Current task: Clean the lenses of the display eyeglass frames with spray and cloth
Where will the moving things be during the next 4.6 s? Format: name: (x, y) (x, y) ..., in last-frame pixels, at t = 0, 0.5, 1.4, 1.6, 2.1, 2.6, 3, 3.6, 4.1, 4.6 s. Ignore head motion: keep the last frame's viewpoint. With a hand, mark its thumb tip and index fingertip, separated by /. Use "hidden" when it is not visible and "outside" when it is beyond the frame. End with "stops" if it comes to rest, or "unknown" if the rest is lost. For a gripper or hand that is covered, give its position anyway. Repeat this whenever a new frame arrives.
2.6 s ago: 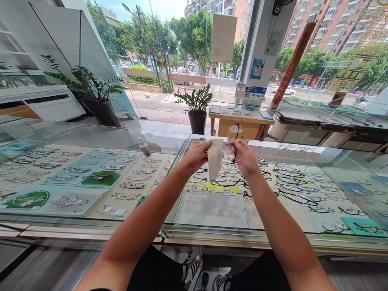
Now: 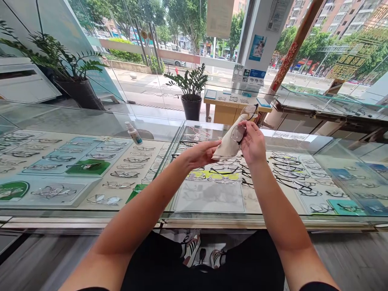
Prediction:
black half-rim eyeglasses: (246, 121) (248, 124) (230, 131) (229, 131) (230, 131) (233, 129) (232, 122) (241, 88) (237, 89) (230, 93)
beige cleaning cloth: (230, 142) (215, 136) (216, 149) (215, 149) (217, 151) (221, 156) (225, 146) (229, 123) (225, 125) (220, 124)
left hand: (223, 141)/(223, 145) (209, 125)/(208, 127) (217, 129)/(209, 142) (217, 127)/(206, 143) (223, 136)/(216, 140) (228, 142)/(229, 148) (233, 139)/(232, 144) (246, 115)/(239, 121) (239, 119)/(229, 127) (225, 96)/(228, 113)
right hand: (247, 122)/(244, 124) (247, 122)/(245, 124) (228, 130)/(224, 134) (227, 130)/(223, 135) (229, 129)/(225, 134) (232, 127)/(228, 133) (233, 121)/(227, 127) (243, 89)/(239, 99) (238, 92)/(232, 101) (230, 98)/(225, 98)

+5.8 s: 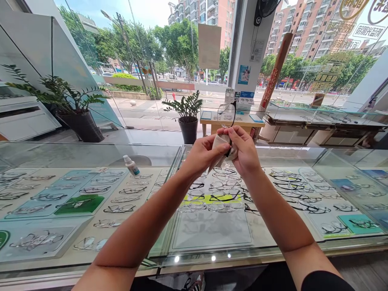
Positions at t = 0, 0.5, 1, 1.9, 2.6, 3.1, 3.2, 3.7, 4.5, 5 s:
black half-rim eyeglasses: (229, 128) (237, 124) (233, 123) (231, 124) (229, 125) (232, 124) (232, 125) (239, 122) (221, 140) (222, 141)
beige cleaning cloth: (221, 151) (225, 148) (223, 148) (222, 155) (224, 155) (226, 155) (225, 154) (226, 152) (207, 138) (208, 143)
left hand: (233, 148)/(231, 144) (234, 147)/(233, 146) (236, 150)/(232, 147) (235, 146)/(233, 145) (229, 137)/(233, 145) (235, 152)/(237, 146) (236, 153)/(234, 144) (228, 137)/(230, 145) (202, 117)/(209, 129) (208, 125)/(210, 135)
right hand: (228, 128)/(226, 133) (236, 124)/(235, 130) (232, 126)/(230, 132) (232, 128)/(225, 135) (231, 133)/(224, 136) (234, 126)/(230, 132) (233, 126)/(229, 132) (238, 123)/(234, 127) (220, 137)/(218, 144) (221, 137)/(221, 146)

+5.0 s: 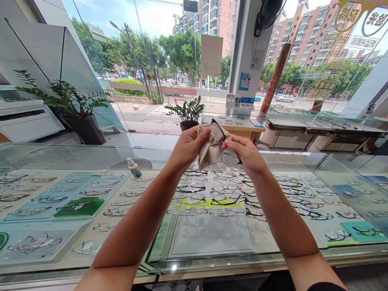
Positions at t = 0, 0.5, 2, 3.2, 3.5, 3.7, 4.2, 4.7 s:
left hand: (212, 129)/(213, 138) (216, 131)/(215, 140) (224, 139)/(217, 135) (215, 128)/(209, 139) stops
right hand: (224, 141)/(224, 149) (225, 143)/(226, 153) (225, 146)/(227, 154) (218, 150)/(221, 159) (220, 148)/(223, 157) (220, 148)/(223, 157) (221, 147)/(224, 156) (219, 151)/(223, 159)

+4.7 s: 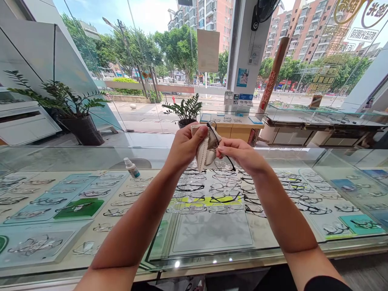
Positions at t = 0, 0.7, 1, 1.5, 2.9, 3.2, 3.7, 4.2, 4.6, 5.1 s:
black half-rim eyeglasses: (219, 147) (217, 150) (216, 148) (218, 143) (219, 144) (221, 142) (234, 129) (232, 133) (229, 144) (231, 145)
beige cleaning cloth: (205, 147) (204, 146) (205, 143) (206, 147) (208, 149) (205, 142) (199, 131) (183, 133) (199, 145) (200, 148)
left hand: (210, 125)/(205, 138) (214, 127)/(202, 135) (222, 133)/(209, 135) (213, 129)/(210, 138) (219, 134)/(211, 142) (196, 116)/(199, 129) (188, 113)/(190, 119) (201, 129)/(191, 138) (221, 155)/(214, 122) (224, 156)/(218, 125)
right hand: (216, 149)/(221, 156) (213, 150)/(217, 156) (213, 147)/(217, 155) (217, 144)/(219, 154) (217, 147)/(220, 155) (221, 141)/(223, 150) (237, 126)/(238, 136) (233, 133)/(235, 143) (229, 145)/(232, 156) (231, 143)/(233, 157)

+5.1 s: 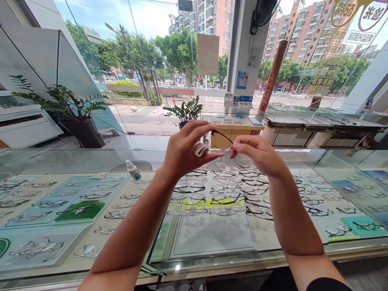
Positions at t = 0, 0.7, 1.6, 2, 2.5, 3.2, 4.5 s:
black half-rim eyeglasses: (231, 146) (220, 120) stops
beige cleaning cloth: (201, 150) (181, 138) (183, 136) stops
left hand: (224, 157)/(218, 127) (212, 135)/(187, 111) (209, 130)/(194, 115) (211, 133)/(194, 115) (211, 133)/(194, 113) (206, 129)/(194, 116) (209, 132)/(193, 118)
right hand: (232, 145)/(233, 158) (234, 138)/(252, 109) (235, 131)/(244, 113) (234, 131)/(240, 115) (234, 133)/(240, 115) (235, 132)/(242, 113) (236, 132)/(239, 116)

